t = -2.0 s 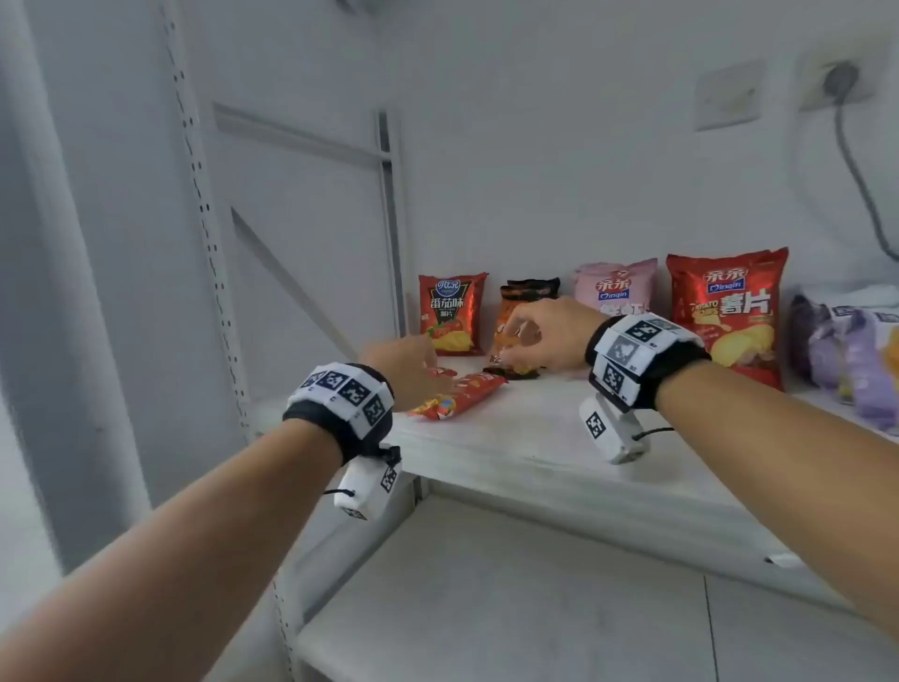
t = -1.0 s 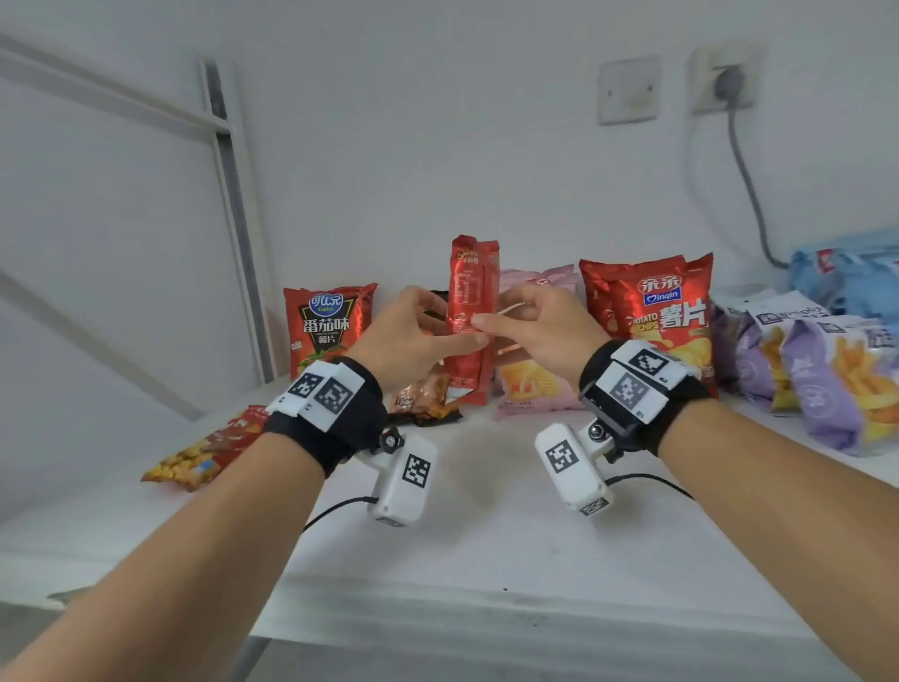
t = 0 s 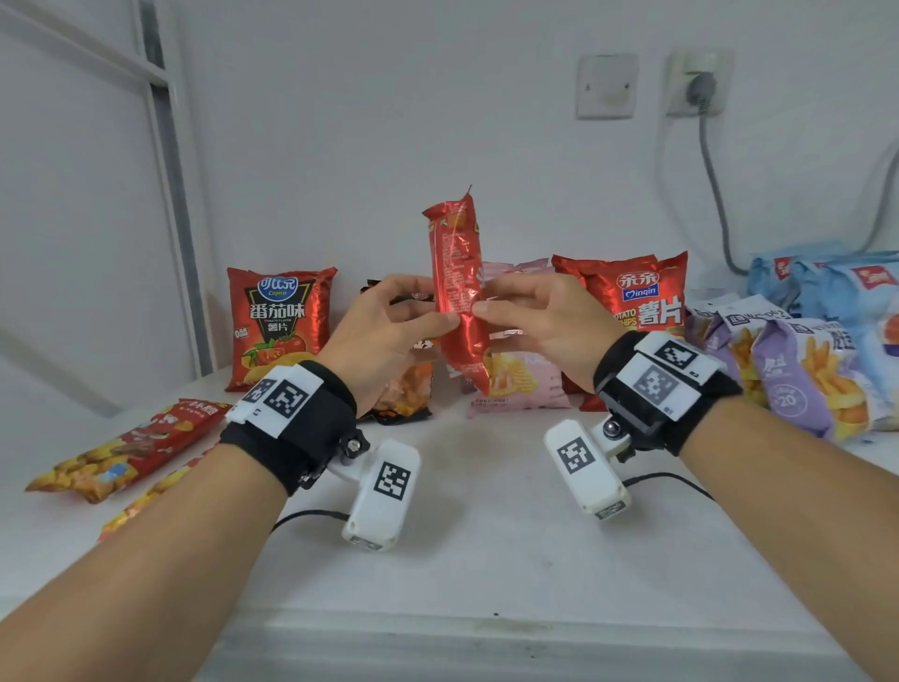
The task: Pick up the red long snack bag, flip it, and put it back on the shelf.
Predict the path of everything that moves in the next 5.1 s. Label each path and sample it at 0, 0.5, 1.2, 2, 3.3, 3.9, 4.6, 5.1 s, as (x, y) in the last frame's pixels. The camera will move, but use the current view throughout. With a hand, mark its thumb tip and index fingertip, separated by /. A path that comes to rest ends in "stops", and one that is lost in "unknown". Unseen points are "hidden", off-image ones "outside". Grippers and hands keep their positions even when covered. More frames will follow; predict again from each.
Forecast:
long red Cheetos bag: (459, 293) (457, 284) (454, 295) (461, 334) (462, 279) (371, 419) (328, 488) (328, 488)
long red Cheetos bag: (157, 496) (157, 496) (157, 496) (157, 496) (157, 496) (157, 496) (126, 426) (398, 239)
left hand: (455, 319)/(442, 294) (451, 322)/(438, 294) (445, 316)/(443, 301) (450, 306)/(439, 347) (437, 312)/(434, 287) (253, 424)/(205, 419) (250, 396)/(214, 410) (402, 278)/(402, 278)
right hand: (475, 309)/(466, 295) (476, 303)/(463, 287) (478, 313)/(460, 304) (460, 305)/(461, 336) (455, 319)/(460, 300) (360, 410)/(370, 418) (340, 418)/(383, 433) (420, 290)/(410, 288)

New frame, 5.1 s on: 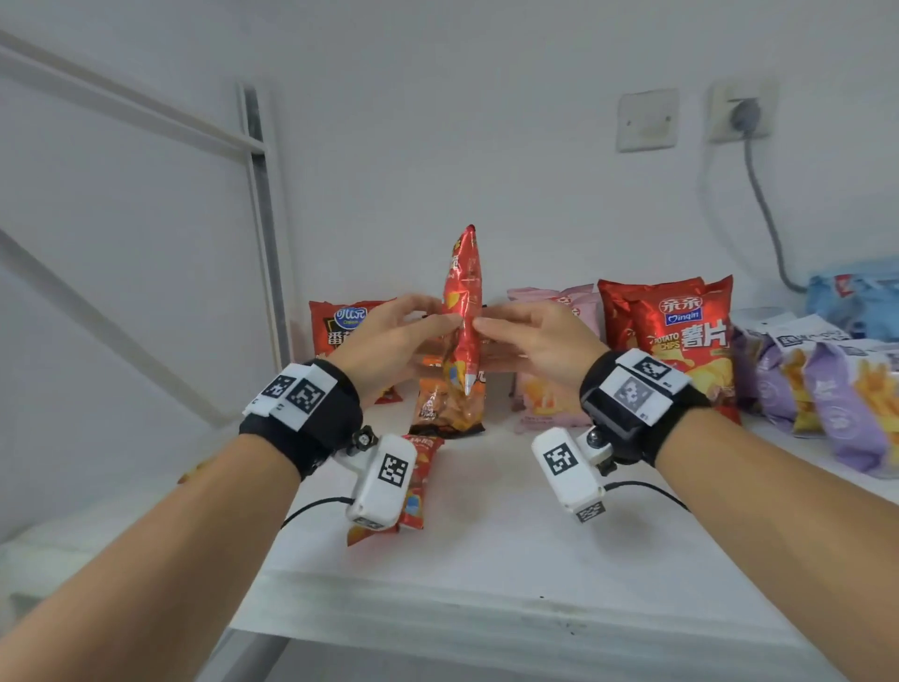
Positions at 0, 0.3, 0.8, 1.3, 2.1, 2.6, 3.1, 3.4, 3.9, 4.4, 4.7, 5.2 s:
long red Cheetos bag: (464, 309) (427, 314) (410, 332) (417, 334) (416, 331) (414, 346) (425, 363) (429, 332) (445, 331) (402, 336) (340, 409) (302, 472)
long red Cheetos bag: (194, 471) (194, 471) (194, 471) (194, 471) (194, 471) (194, 471) (194, 471) (194, 471) (194, 471) (194, 471) (194, 471) (209, 454)
left hand: (460, 316)/(460, 315) (449, 314)/(448, 303) (429, 324)/(432, 309) (432, 331)/(434, 321) (426, 326)/(435, 315) (426, 328)/(434, 320) (435, 327)/(438, 350) (432, 332)/(436, 333) (432, 347)/(429, 321) (353, 332)/(353, 322) (287, 412)/(265, 409) (259, 451)/(227, 443)
right hand: (475, 324)/(466, 322) (456, 320)/(460, 312) (453, 346)/(459, 330) (448, 348)/(452, 331) (447, 341)/(450, 328) (442, 347)/(442, 341) (440, 338)/(445, 368) (447, 352)/(451, 350) (448, 355)/(458, 324) (401, 354)/(409, 339) (336, 397)/(356, 402) (294, 453)/(318, 439)

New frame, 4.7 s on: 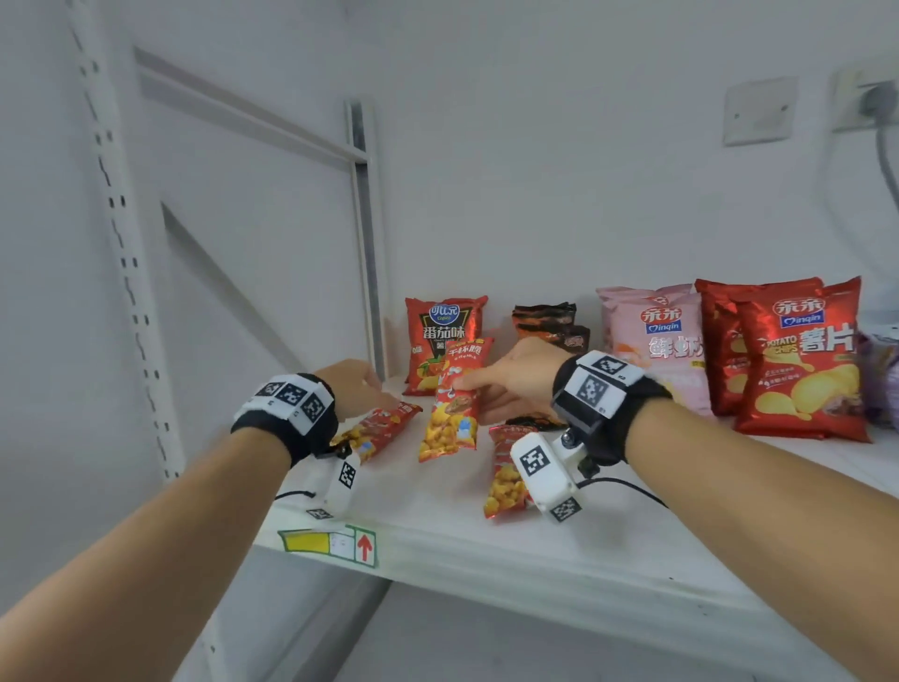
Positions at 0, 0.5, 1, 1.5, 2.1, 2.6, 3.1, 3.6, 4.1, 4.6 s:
long red Cheetos bag: (457, 398) (419, 453) stops
long red Cheetos bag: (374, 430) (363, 430) (451, 327) (741, 301) (787, 317) (790, 316) (781, 315) (790, 327) (798, 356) (802, 372)
left hand: (399, 399)/(377, 396) (373, 433)/(345, 424) (462, 346)/(447, 328) (773, 322)/(740, 311) (804, 324)/(773, 308) (805, 331)/(762, 314) (811, 329)/(764, 316) (822, 334)/(778, 330) (811, 334)/(781, 361) (806, 342)/(783, 372)
right hand: (453, 387)/(466, 393) (410, 435)/(429, 424) (513, 355)/(516, 363) (756, 335)/(743, 319) (805, 354)/(798, 332) (816, 344)/(804, 332) (820, 349)/(807, 333) (813, 359)/(801, 337) (829, 349)/(818, 367) (829, 346)/(811, 370)

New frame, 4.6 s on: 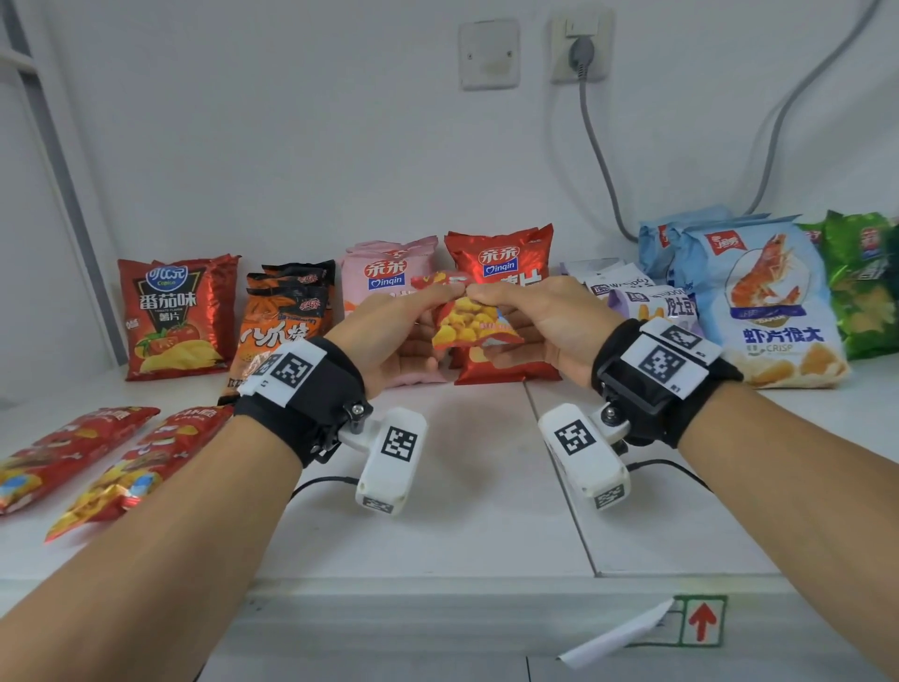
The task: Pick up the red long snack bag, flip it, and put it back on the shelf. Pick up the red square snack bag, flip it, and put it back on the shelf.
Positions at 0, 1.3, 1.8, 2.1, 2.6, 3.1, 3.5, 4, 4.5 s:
long red Cheetos bag: (468, 318) (161, 238) outside (15, 421) (30, 439) outside outside hidden hidden
red square Copico tomato chip bag: (177, 316) (177, 316) (177, 316) (177, 316) (173, 318) (154, 294) (137, 274) (201, 218) (400, 253)
left hand: (462, 287)/(458, 320) (185, 228)/(187, 217) (0, 356)/outside (19, 401)/(14, 414) (31, 425)/(22, 427) (2, 430)/outside outside (142, 218)/(125, 215) (390, 260)/(356, 242)
right hand: (466, 290)/(469, 315) (236, 270)/(258, 266) (129, 288)/(194, 278) (140, 298)/(199, 279) (160, 326)/(201, 319) (151, 291)/(187, 289) (126, 265)/(154, 258) (209, 217)/(241, 207) (430, 262)/(433, 256)

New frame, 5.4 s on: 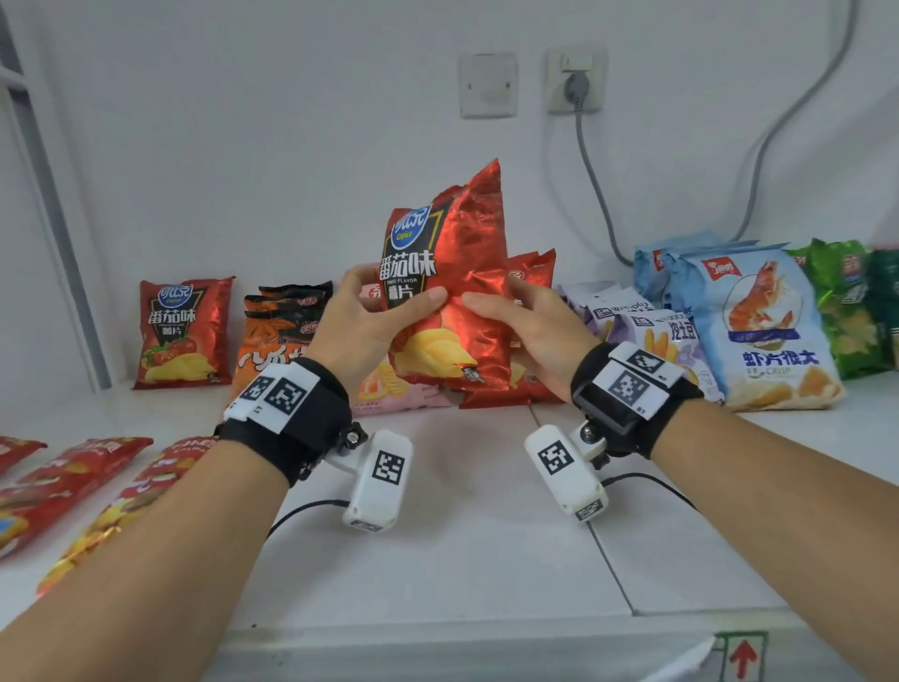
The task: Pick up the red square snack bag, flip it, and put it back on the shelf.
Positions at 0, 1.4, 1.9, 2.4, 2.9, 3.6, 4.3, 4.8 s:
red square Copico tomato chip bag: (447, 281) (444, 285) (459, 278) (462, 266) (434, 267) (445, 286) (463, 327) (457, 275)
left hand: (441, 291)/(403, 270) (443, 293)/(416, 274) (444, 298)/(418, 283) (430, 288)/(406, 283) (421, 276)/(411, 271) (438, 295)/(437, 293) (426, 293)/(424, 319) (435, 324)/(434, 282)
right hand: (462, 299)/(458, 289) (471, 288)/(475, 279) (475, 291)/(481, 275) (478, 276)/(456, 293) (497, 264)/(480, 269) (481, 282)/(474, 279) (505, 293)/(480, 304) (490, 318)/(487, 294)

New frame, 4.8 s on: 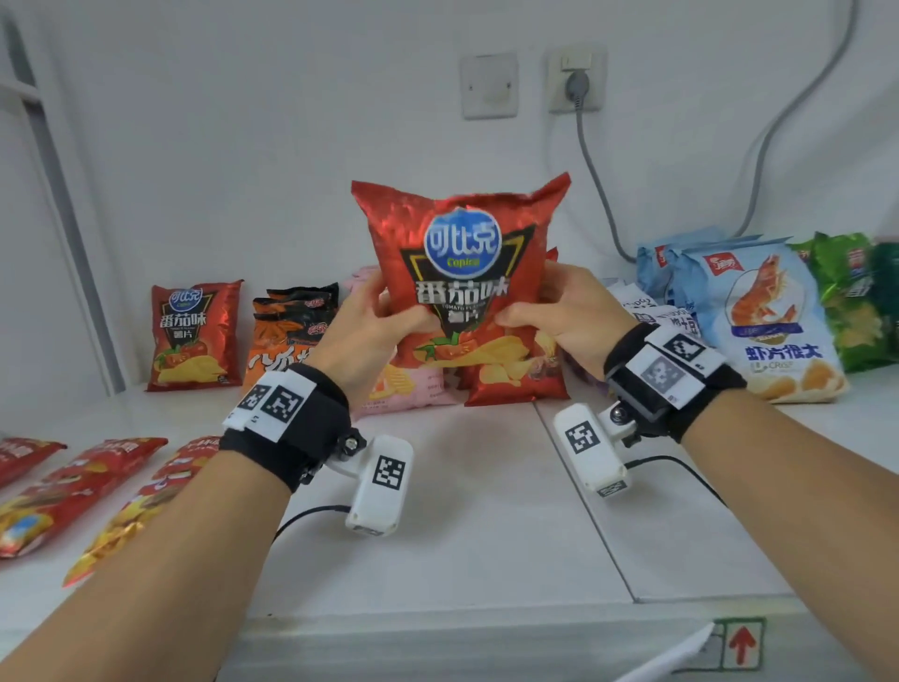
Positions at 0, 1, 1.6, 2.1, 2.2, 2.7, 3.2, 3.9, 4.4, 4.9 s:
red square Copico tomato chip bag: (461, 274) (349, 245) (154, 199) (191, 218) (188, 217) (169, 218) (163, 256) (187, 336) stops
red square Copico tomato chip bag: (194, 335) (194, 335) (194, 335) (189, 333) (193, 335) (153, 313) outside outside (70, 244) (402, 253)
left hand: (440, 323)/(438, 281) (292, 285)/(298, 242) (167, 314)/(149, 322) (186, 338)/(168, 339) (185, 339)/(166, 340) (154, 309)/(140, 304) outside/(1, 240) outside (45, 243)/(49, 225) (391, 245)/(350, 245)
right hand: (494, 317)/(490, 293) (359, 286)/(372, 240) (171, 213)/(212, 190) (213, 231)/(234, 213) (210, 232)/(229, 214) (186, 230)/(208, 212) (165, 256)/(195, 252) (187, 333)/(224, 330) (144, 206)/(155, 246) (416, 255)/(429, 249)

